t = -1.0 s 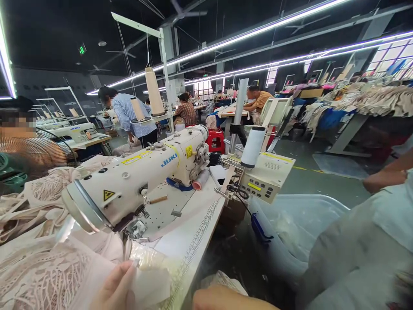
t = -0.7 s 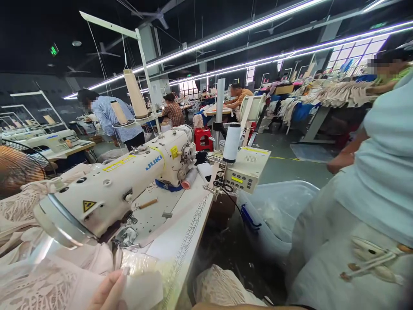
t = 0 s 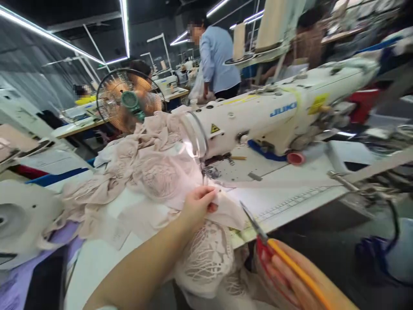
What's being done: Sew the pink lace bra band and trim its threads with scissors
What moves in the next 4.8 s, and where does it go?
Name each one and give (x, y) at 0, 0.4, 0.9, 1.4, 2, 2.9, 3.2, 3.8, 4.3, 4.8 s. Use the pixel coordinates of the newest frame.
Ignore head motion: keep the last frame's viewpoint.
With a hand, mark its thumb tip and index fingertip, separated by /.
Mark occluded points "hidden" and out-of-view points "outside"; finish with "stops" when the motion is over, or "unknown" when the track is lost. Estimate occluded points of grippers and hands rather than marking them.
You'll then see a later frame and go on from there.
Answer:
scissors with red and orange handles: hidden (227, 226) (231, 229) (237, 233) (254, 226) (224, 230) (231, 229) (227, 230) (231, 233) (229, 234)
left hand: (218, 192)/(216, 195) (214, 190)/(211, 188) (210, 188)/(205, 190) (208, 190)/(208, 186) (215, 192)/(214, 188) (213, 190)/(207, 192) (217, 193)/(208, 193) (220, 197)/(211, 192) stops

